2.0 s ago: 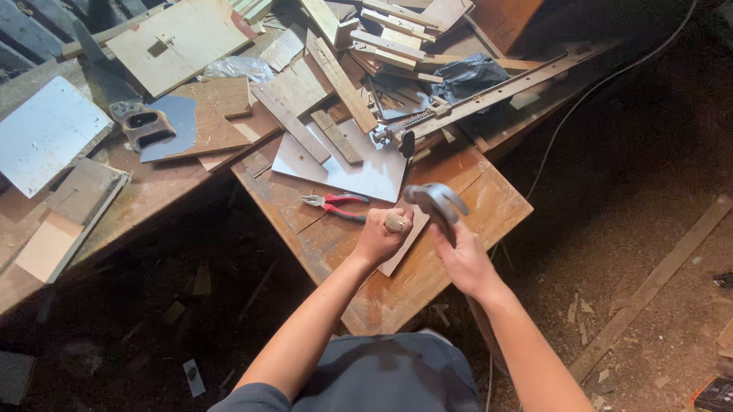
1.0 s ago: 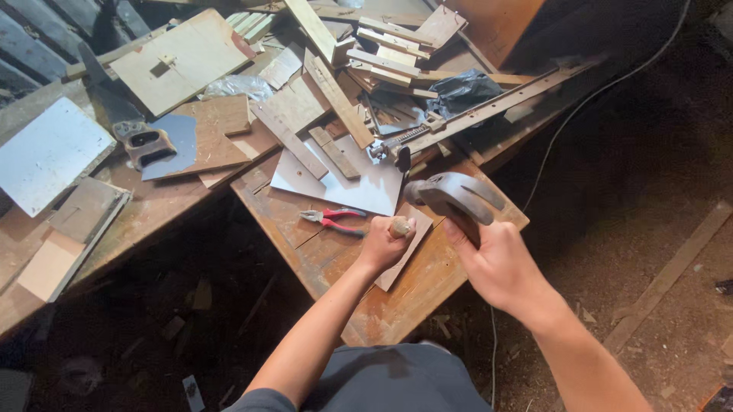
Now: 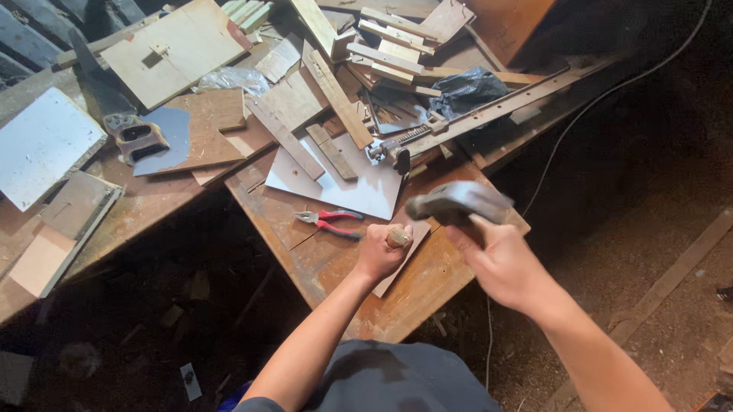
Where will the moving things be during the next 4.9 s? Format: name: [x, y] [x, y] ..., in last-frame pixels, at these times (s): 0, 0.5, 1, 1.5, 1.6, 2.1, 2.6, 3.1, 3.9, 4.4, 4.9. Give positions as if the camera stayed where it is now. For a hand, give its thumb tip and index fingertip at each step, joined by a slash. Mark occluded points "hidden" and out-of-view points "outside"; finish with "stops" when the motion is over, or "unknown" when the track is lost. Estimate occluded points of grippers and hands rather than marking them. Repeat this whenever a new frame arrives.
claw hammer: [460, 215] [468, 225] [456, 234] [448, 231] [467, 232] [476, 223] [405, 259] stops
wooden-handled chisel: [396, 238] [397, 246] [397, 247] [399, 245] [399, 250] [370, 243] [331, 270] [334, 274] [357, 286] [364, 290] [322, 264]
left hand: [412, 235]/[399, 248] [415, 237]/[401, 251] [412, 241]/[403, 250] [415, 240]/[404, 248] [414, 239]/[401, 249] [390, 234]/[374, 252] [346, 259]/[338, 275] [349, 263]/[341, 276] [380, 282]/[366, 286] [384, 286]/[370, 288] [338, 258]/[334, 268]
right hand: [450, 231]/[446, 239] [447, 234]/[441, 223] [447, 248]/[449, 244] [440, 244]/[456, 258] [454, 244]/[454, 228] [463, 235]/[469, 258] [400, 263]/[411, 272] stops

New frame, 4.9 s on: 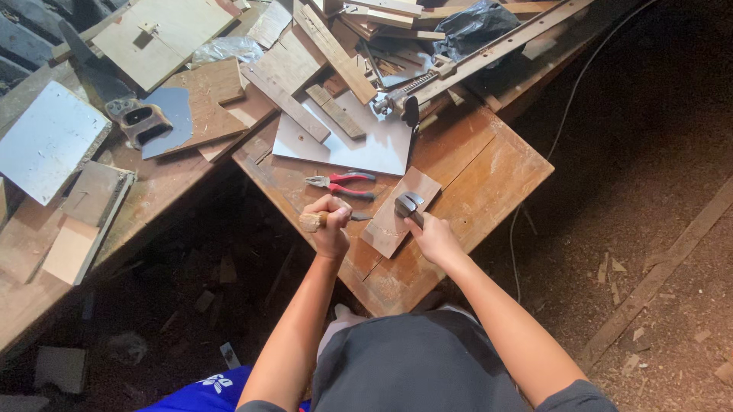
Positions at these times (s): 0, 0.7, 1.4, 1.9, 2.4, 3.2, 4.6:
claw hammer: [412, 213] [412, 214] [413, 214] [415, 210] [413, 211] [432, 196] [461, 177]
wooden-handled chisel: [328, 219] [358, 237] [357, 226] [353, 243] [352, 251] [389, 203] [404, 189]
left hand: [343, 210]/[340, 221] [381, 229]/[370, 234] [381, 217]/[368, 228] [373, 234]/[361, 243] [374, 248]/[361, 250] [405, 195]/[392, 209] [422, 188]/[413, 191]
right hand: [406, 220]/[419, 228] [406, 220]/[419, 227] [407, 219]/[420, 226] [408, 216]/[420, 224] [409, 216]/[420, 223] [411, 212]/[409, 198] [449, 186]/[450, 187]

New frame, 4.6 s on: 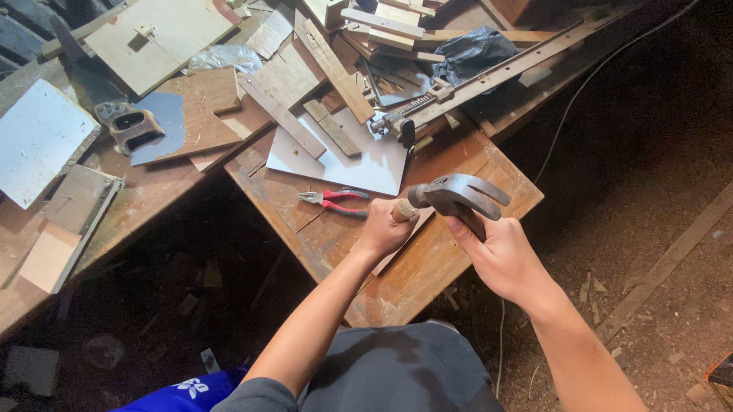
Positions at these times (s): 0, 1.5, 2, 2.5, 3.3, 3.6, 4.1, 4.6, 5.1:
claw hammer: [460, 208] [514, 200] [484, 212] [469, 221] [402, 212] [398, 204] [407, 214] stops
wooden-handled chisel: [401, 213] [402, 217] [408, 224] [410, 218] [361, 225] [344, 232] [331, 244] [341, 247] [355, 253]
small rectangular wooden board: [405, 240] [405, 240] [405, 240] [405, 240] [398, 210] [393, 212] [397, 220] stops
left hand: [419, 212]/[410, 214] [416, 219]/[415, 219] [423, 219]/[424, 217] [423, 220]/[419, 221] [385, 220]/[369, 230] [364, 224]/[350, 235] [349, 234]/[340, 245] [366, 238]/[353, 247] [379, 246]/[366, 253]
right hand: [449, 219]/[449, 217] [480, 214]/[473, 209] [472, 219]/[476, 232] [462, 234]/[471, 244] [395, 219]/[405, 224] [393, 214]/[403, 218] [399, 223]/[408, 227] [399, 225]/[410, 230] [398, 226]/[409, 234]

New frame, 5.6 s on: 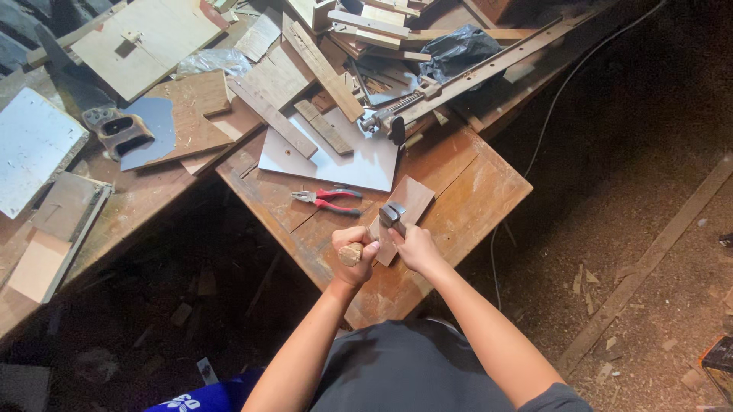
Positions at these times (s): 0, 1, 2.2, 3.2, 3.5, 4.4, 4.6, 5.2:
claw hammer: [396, 222] [403, 224] [393, 274] [342, 354] [350, 353] [346, 370] [339, 362] [435, 233]
wooden-handled chisel: [353, 251] [351, 262] [355, 264] [348, 269] [347, 268] [342, 277] [342, 277] [337, 248]
left hand: [377, 243]/[365, 250] [374, 261]/[359, 263] [377, 251]/[369, 260] [370, 248]/[357, 266] [368, 248]/[355, 265] [366, 252]/[350, 269] [363, 253]/[349, 270] [361, 238]/[345, 251]
right hand: [390, 230]/[401, 237] [404, 239]/[408, 238] [394, 288]/[403, 281] [341, 361]/[356, 346] [347, 353]/[363, 342] [354, 365]/[365, 355] [347, 369]/[362, 357] [426, 246]/[437, 252]

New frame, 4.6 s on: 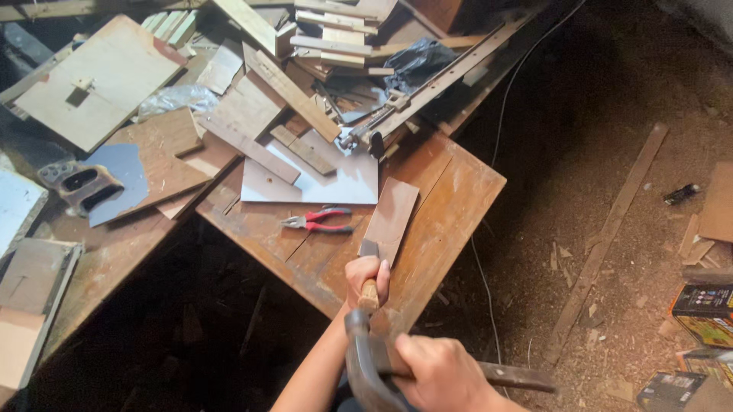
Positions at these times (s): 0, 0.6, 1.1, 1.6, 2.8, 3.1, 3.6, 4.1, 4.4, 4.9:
claw hammer: [393, 364] [450, 225] [419, 217] [426, 216] [419, 217] [406, 210] [412, 206] [426, 228] [413, 227] [449, 207]
wooden-handled chisel: [369, 282] [359, 254] [370, 250] [380, 249] [379, 233] [370, 235] [374, 244] [386, 252] [393, 251] [402, 208]
small rectangular wooden board: [388, 221] [388, 221] [388, 221] [388, 221] [388, 221] [395, 218] [412, 225] [417, 227] [406, 222] [406, 222]
left hand: [386, 255]/[375, 274] [382, 240]/[366, 256] [388, 231]/[384, 247] [393, 230]/[390, 246] [401, 209]/[390, 231] [395, 223]/[382, 236] [401, 231]/[384, 243] [409, 236]/[395, 248] [417, 237]/[404, 247] [428, 190]/[413, 213]
right hand: [401, 369]/[414, 354] [445, 238]/[453, 242] [416, 226]/[427, 238] [420, 221]/[432, 232] [411, 223]/[421, 239] [403, 218]/[416, 235] [405, 209]/[416, 227] [425, 253]/[432, 234] [403, 248]/[419, 237] [438, 223]/[454, 225]

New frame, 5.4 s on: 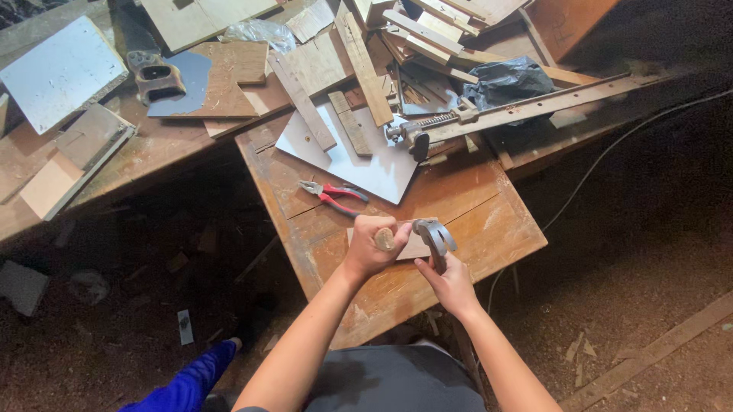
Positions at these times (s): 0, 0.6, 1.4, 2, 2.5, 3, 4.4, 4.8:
claw hammer: [436, 252] [467, 277] [450, 292] [480, 255] [523, 264] [467, 264] [486, 273] [440, 262]
wooden-handled chisel: [384, 238] [399, 263] [389, 236] [394, 235] [397, 238] [394, 240] [392, 242] [380, 237]
left hand: [409, 227]/[391, 243] [431, 266]/[419, 269] [411, 225]/[400, 237] [420, 224]/[409, 237] [425, 230]/[411, 240] [422, 228]/[408, 238] [421, 238]/[405, 247] [399, 229]/[384, 241]
right hand: [418, 261]/[433, 272] [455, 275]/[451, 281] [434, 293]/[434, 287] [473, 251]/[467, 264] [507, 252]/[492, 265] [475, 259]/[472, 277] [472, 264]/[467, 283] [427, 261]/[432, 265]

